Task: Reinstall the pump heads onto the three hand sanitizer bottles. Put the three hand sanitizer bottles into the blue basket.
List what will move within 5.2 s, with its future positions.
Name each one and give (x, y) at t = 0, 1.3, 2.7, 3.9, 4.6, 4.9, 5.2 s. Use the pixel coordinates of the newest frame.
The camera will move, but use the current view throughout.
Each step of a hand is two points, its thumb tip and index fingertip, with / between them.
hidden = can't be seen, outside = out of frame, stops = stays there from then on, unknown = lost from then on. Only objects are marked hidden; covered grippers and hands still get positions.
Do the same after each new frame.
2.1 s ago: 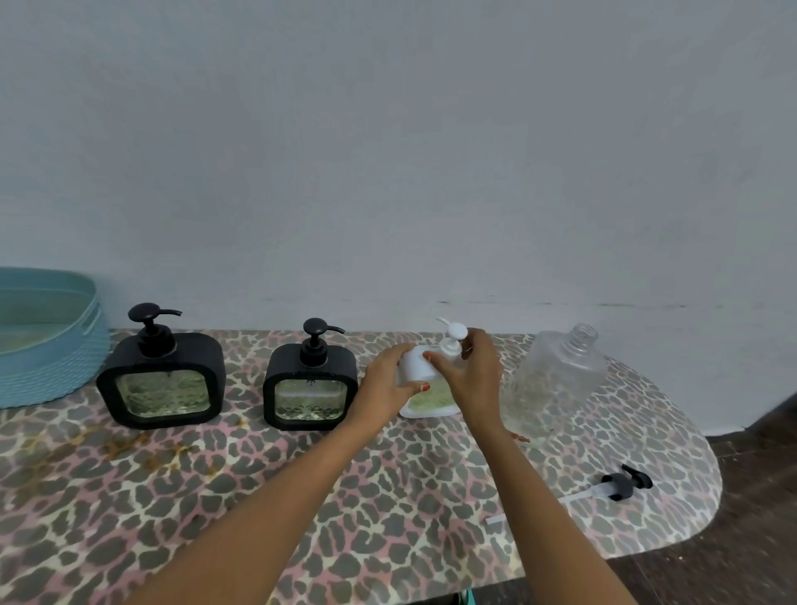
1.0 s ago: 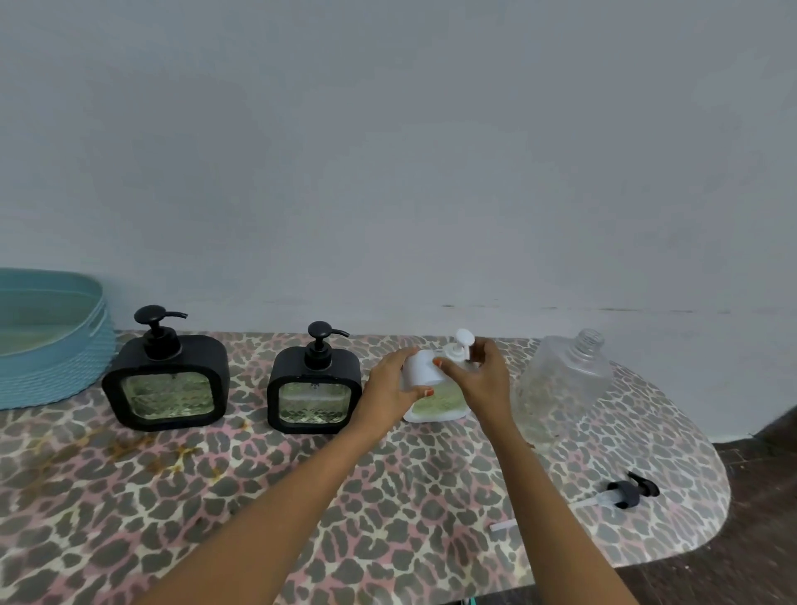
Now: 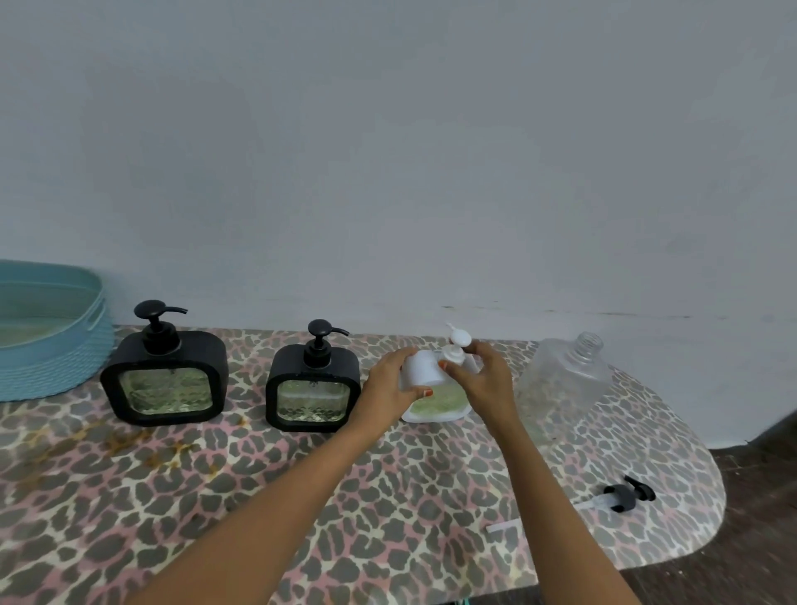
black pump dispenser bottle: (166, 377) (166, 377) (166, 377) (173, 375) (81, 338) outside outside
left hand: (431, 387)/(416, 346) (429, 385)/(415, 345) (390, 393)/(387, 351) (157, 379)/(140, 328) (49, 337)/(33, 285) outside outside
right hand: (444, 359)/(457, 344) (437, 360)/(452, 352) (432, 392)/(442, 376) (176, 375)/(203, 330) (105, 337)/(120, 279) (6, 276)/(7, 211) outside

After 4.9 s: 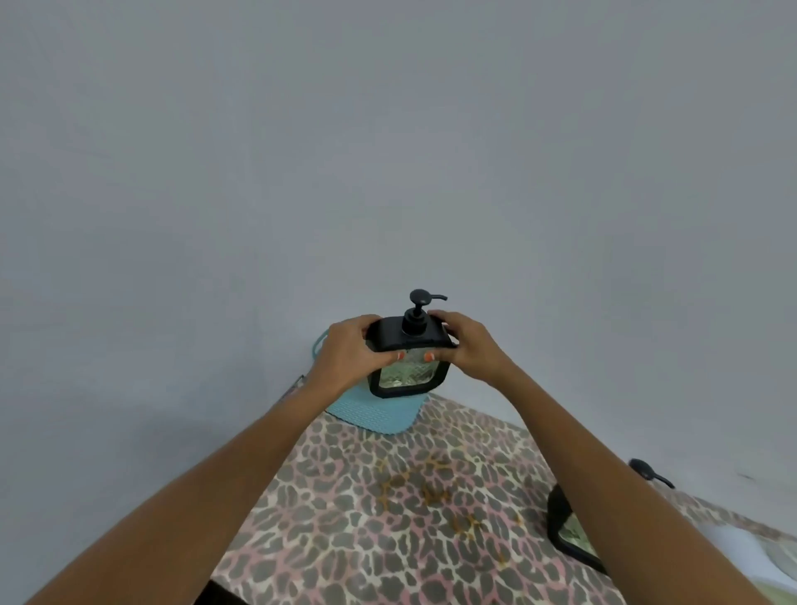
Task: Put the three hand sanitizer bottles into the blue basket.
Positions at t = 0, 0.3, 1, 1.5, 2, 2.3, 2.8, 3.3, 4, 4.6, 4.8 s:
black pump dispenser bottle: (408, 355) (370, 332) (351, 354) (348, 355) (340, 351) stops
black pump dispenser bottle: (579, 526) (579, 526) (579, 526) (579, 526) (579, 526) (579, 526) (579, 526) (605, 522) (593, 498) (469, 382) (421, 350)
left hand: (402, 353)/(389, 323) (367, 335)/(348, 315) (352, 363)/(327, 349) (347, 358)/(318, 336) (375, 386)/(359, 358) (442, 434)/(427, 395) (570, 516)/(553, 454) (596, 521)/(584, 462) (591, 502)/(584, 444) (464, 384)/(454, 331) (414, 354)/(407, 319)
right hand: (425, 357)/(428, 313) (395, 330)/(383, 303) (374, 347)/(354, 329) (370, 353)/(371, 324) (417, 382)/(424, 363) (472, 433)/(480, 405) (638, 520)/(641, 504) (625, 537)/(649, 494) (613, 512)/(624, 465) (488, 391)/(498, 346) (446, 357)/(447, 314)

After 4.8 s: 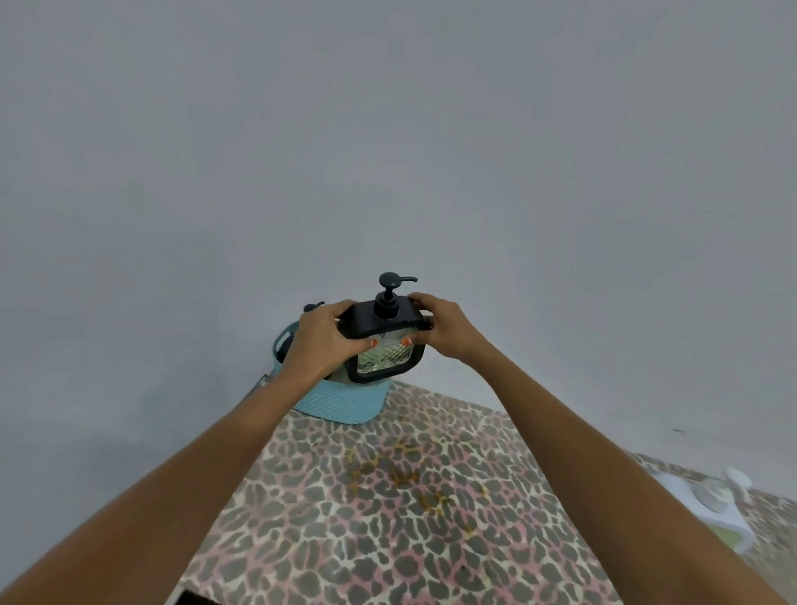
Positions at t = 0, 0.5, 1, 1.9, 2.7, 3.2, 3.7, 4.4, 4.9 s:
white pump dispenser bottle: (710, 514) (710, 514) (710, 514) (710, 514) (710, 514) (710, 514) (681, 519) (590, 465) (464, 381)
black pump dispenser bottle: (382, 338) (353, 352) (346, 360) (339, 357) (334, 354) stops
left hand: (375, 342)/(366, 308) (350, 362)/(329, 344) (346, 365)/(318, 341) (339, 366)/(326, 351) (536, 468)/(521, 430) (663, 524)/(639, 470) (679, 521)/(657, 471) (588, 470)/(569, 424) (458, 387)/(435, 345)
right hand: (407, 343)/(406, 302) (371, 355)/(357, 324) (359, 351)/(341, 336) (372, 358)/(376, 338) (592, 473)/(594, 456) (741, 548)/(760, 520) (707, 533)/(726, 491) (615, 475)/(620, 430) (480, 384)/(484, 340)

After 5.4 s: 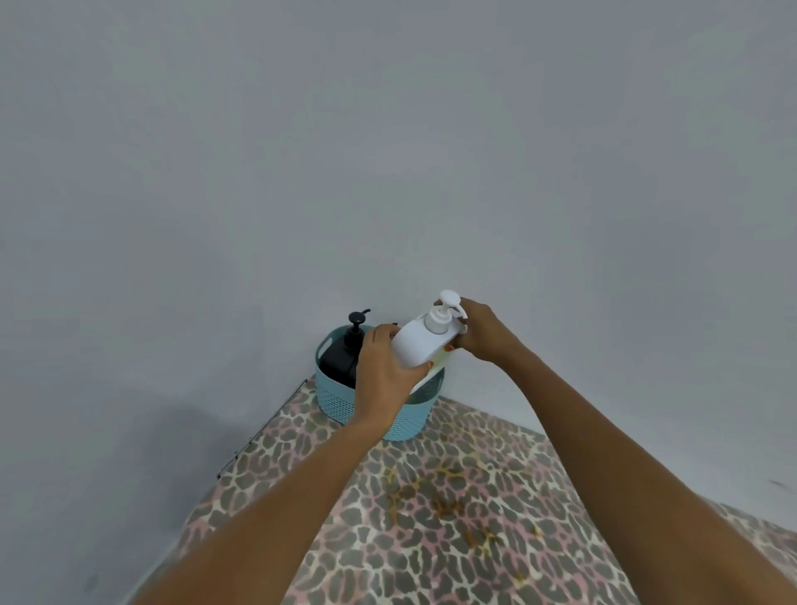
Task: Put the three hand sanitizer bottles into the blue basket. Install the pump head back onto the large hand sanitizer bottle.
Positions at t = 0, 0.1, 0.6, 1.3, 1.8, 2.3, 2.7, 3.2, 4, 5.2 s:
white pump dispenser bottle: (425, 346) (420, 350) (417, 373) (410, 376) stops
large clear plastic bottle: outside outside outside outside outside outside outside outside outside (618, 556)
left hand: (434, 359)/(401, 327) (432, 363)/(399, 334) (421, 385)/(394, 365) (402, 388)/(398, 389) (415, 397)/(398, 387) (586, 483)/(566, 461) outside/(775, 576) outside outside (656, 603)/(615, 504)
right hand: (451, 345)/(441, 313) (445, 346)/(434, 316) (437, 363)/(418, 338) (434, 372)/(417, 345) (473, 390)/(472, 378) (672, 507)/(672, 490) outside outside outside outside

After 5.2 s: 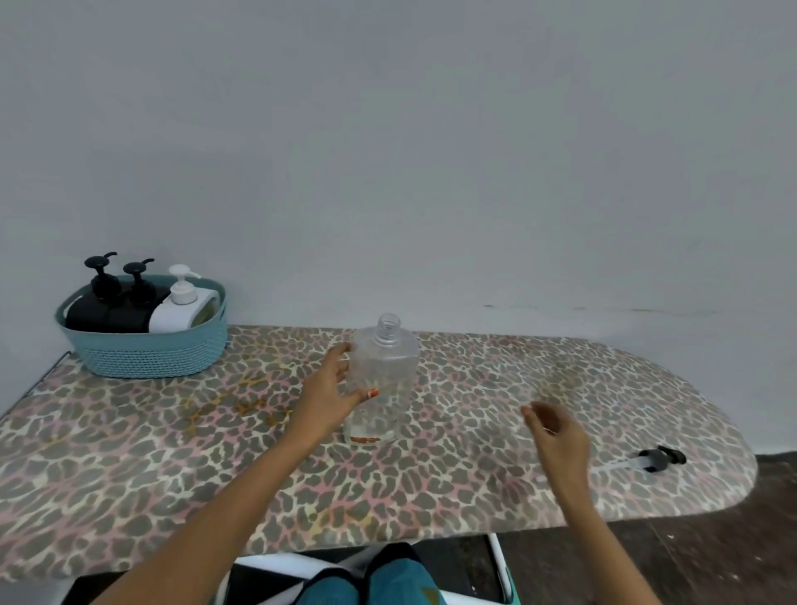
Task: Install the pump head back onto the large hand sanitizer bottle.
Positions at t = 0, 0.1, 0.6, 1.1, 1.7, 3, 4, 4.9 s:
black pump head with long tube: (654, 460) (654, 460) (653, 455) (652, 454) (582, 296) (409, 272) (389, 320) (391, 320)
right hand: (525, 409)/(530, 405) (582, 421)/(586, 423) (646, 438)/(642, 473) (648, 444)/(645, 465) (572, 293)/(575, 285) (395, 281)/(410, 254) (369, 334)/(391, 310) (382, 334)/(380, 301)

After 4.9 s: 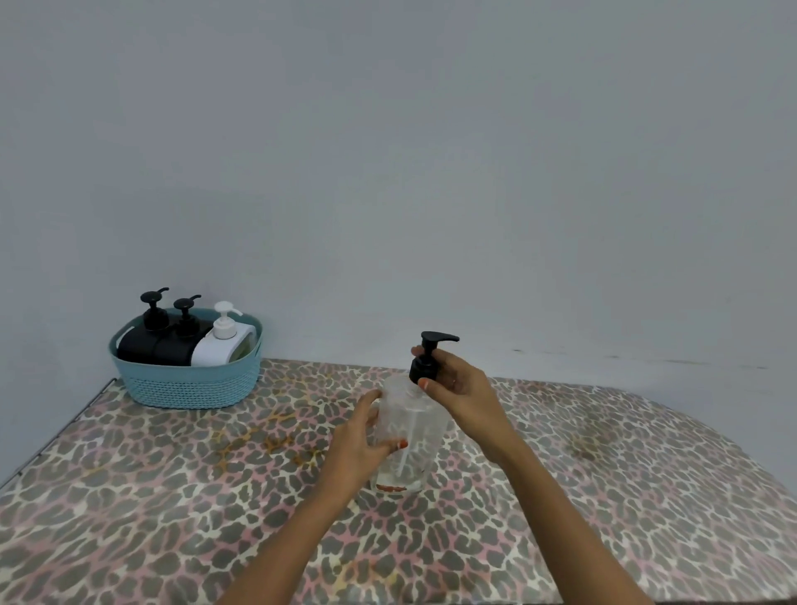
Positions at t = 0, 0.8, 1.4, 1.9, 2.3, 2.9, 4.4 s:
large clear plastic bottle: (408, 432) (407, 432) (407, 431) (407, 433) (408, 432) (410, 433) (547, 366)
black pump head with long tube: (425, 368) (426, 369) (421, 370) (423, 372) (421, 370) (420, 370) (562, 322)
left hand: (411, 439)/(386, 385) (409, 439)/(387, 387) (409, 438)/(384, 385) (410, 439)/(387, 385) (409, 438)/(386, 388) (411, 439)/(387, 389) (533, 401)/(520, 379)
right hand: (416, 382)/(415, 348) (394, 374)/(426, 360) (398, 375)/(417, 350) (397, 376)/(424, 362) (411, 386)/(413, 360) (430, 430)/(443, 403) (542, 405)/(555, 385)

